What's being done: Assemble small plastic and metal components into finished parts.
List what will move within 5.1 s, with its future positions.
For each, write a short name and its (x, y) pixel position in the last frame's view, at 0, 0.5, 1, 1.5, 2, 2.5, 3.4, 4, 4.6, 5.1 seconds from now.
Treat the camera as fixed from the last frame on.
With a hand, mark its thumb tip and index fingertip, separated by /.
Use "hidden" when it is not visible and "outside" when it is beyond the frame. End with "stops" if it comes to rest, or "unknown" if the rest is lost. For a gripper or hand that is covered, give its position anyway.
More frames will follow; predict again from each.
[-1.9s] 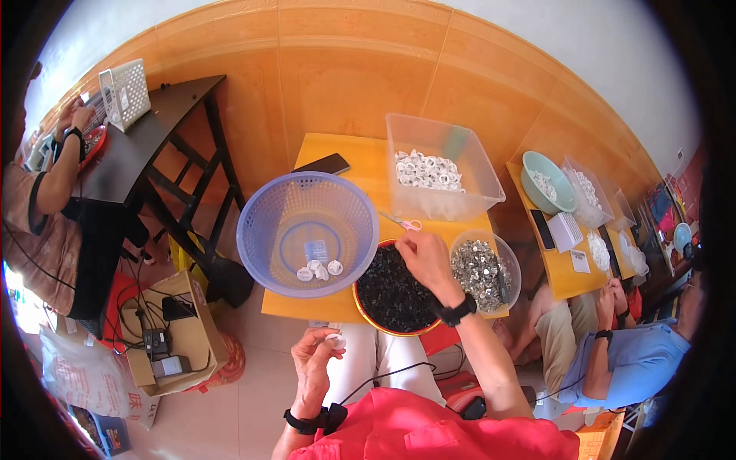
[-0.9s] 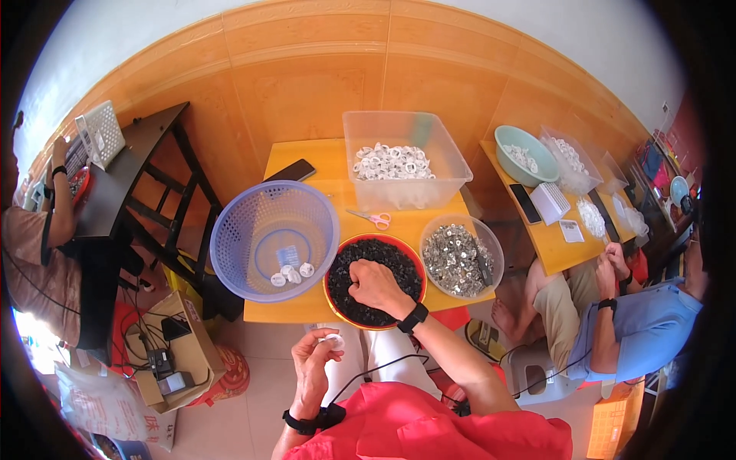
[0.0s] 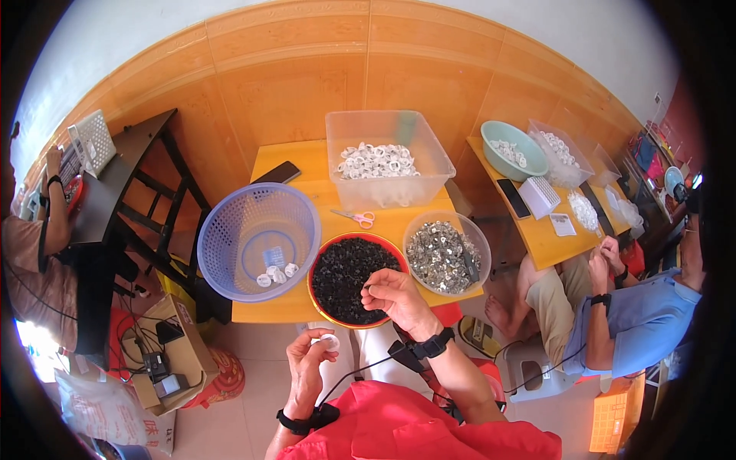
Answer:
white round plastic cap: (330, 343) (334, 340) (341, 336) (342, 337) (343, 339) (350, 338) stops
small black plastic piece: (367, 286) (348, 327) (345, 331) hidden hidden hidden hidden hidden hidden hidden
left hand: (325, 342)/(331, 334) (331, 338)/(329, 332) (340, 344)/(335, 329) (343, 345)/(337, 333) (346, 347)/(342, 335) (346, 342)/(346, 333) (344, 341)/(348, 335) (351, 343)/(351, 339) (347, 350)/(345, 350) (348, 346)/(346, 349)
right hand: (374, 288)/(370, 282) (356, 330)/(354, 327) (351, 335)/(351, 331) (350, 336)/(349, 330) (352, 336)/(353, 331) (355, 337)/(358, 329) (356, 343)/(359, 334) (356, 341)/(363, 337) stops

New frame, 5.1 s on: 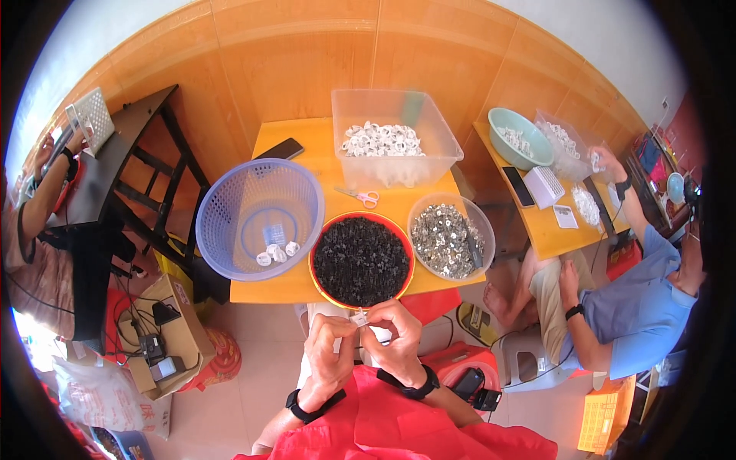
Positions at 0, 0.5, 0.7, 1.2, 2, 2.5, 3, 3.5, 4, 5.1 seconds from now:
white round plastic cap: (360, 319) (345, 307) (392, 174) hidden hidden hidden hidden hidden hidden hidden
white round plastic cap: (292, 248) (292, 248) (292, 248) (283, 239) (270, 225) (320, 276) (345, 289) (343, 294) (364, 296) (358, 316)
left hand: (352, 329)/(349, 332) (341, 318)/(332, 312) (322, 312)/(310, 298) (283, 288)/(279, 266) (280, 287)/(277, 272) (296, 291)/(291, 269) (337, 299)/(337, 278) (336, 296)/(334, 289) (358, 306)/(355, 297) (347, 311)/(361, 304)
right hand: (363, 326)/(370, 319) (352, 304)/(360, 298) (396, 182)/(398, 174) (291, 246)/(286, 244) (276, 232)/(276, 228) (330, 261)/(318, 262) (357, 277)/(344, 276) (354, 295)/(346, 286) (372, 294)/(366, 285) (429, 252)/(428, 246)

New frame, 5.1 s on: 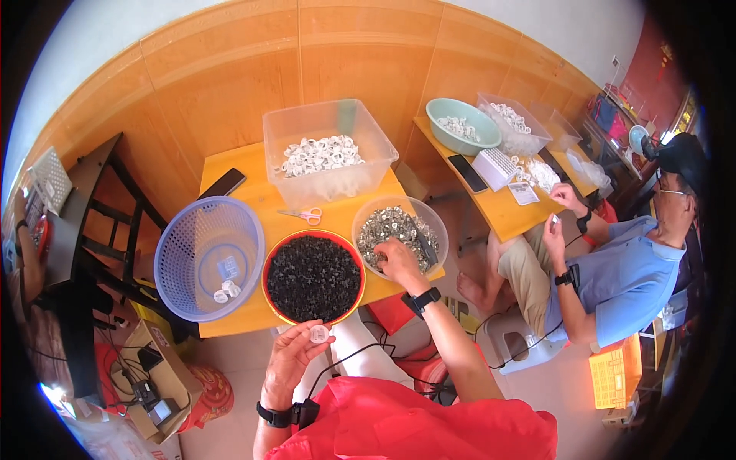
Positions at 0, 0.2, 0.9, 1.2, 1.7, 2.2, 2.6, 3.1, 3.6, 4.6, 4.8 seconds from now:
white round plastic cap: (319, 333) (311, 334) (317, 335) (314, 336) (322, 333) (319, 335) (320, 324) (319, 331) (315, 335) (332, 327) (333, 328)
small silver metal contact: hidden hidden hidden hidden (391, 240) (392, 248) (356, 280) (324, 326) hidden hidden hidden
left hand: (305, 331)/(318, 322) (298, 331)/(311, 324) (303, 331)/(317, 324) (302, 330)/(313, 323) (307, 329)/(319, 322) (306, 330)/(318, 323) (310, 321)/(321, 313) (315, 321)/(320, 323) (312, 322)/(316, 323) (317, 327)/(332, 315) (322, 331)/(333, 319)
right hand: (382, 257)/(380, 251) (386, 256)/(385, 252) (372, 257)/(374, 256) (377, 250)/(377, 252) (392, 233)/(391, 237) (395, 236)/(394, 240) (360, 275)/(358, 282) (325, 315)/(326, 320) (331, 328)/(325, 321) (341, 333)/(343, 329) (340, 336)/(341, 331)

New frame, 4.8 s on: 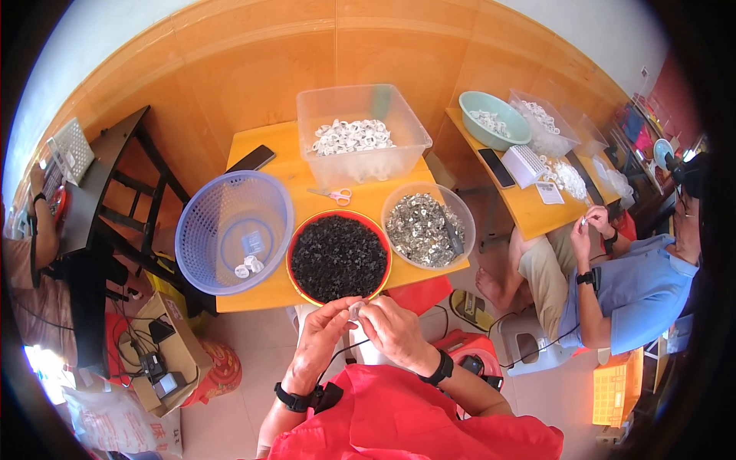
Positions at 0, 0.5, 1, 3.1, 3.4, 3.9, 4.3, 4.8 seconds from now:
white round plastic cap: (357, 309) (361, 309) (358, 309) (319, 313) stops
small black plastic piece: hidden hidden hidden hidden hidden hidden (344, 252) (336, 286)
left hand: (345, 311)/(357, 300) (354, 315)/(362, 302) (350, 315)/(357, 302) (318, 311)/(317, 306) stops
right hand: (363, 318)/(365, 313) (364, 317)/(366, 313) (362, 310)/(368, 301) (351, 260)/(347, 258) (353, 261)/(352, 259) (345, 259)/(348, 257) (354, 253)/(346, 251) (342, 285)/(336, 281)

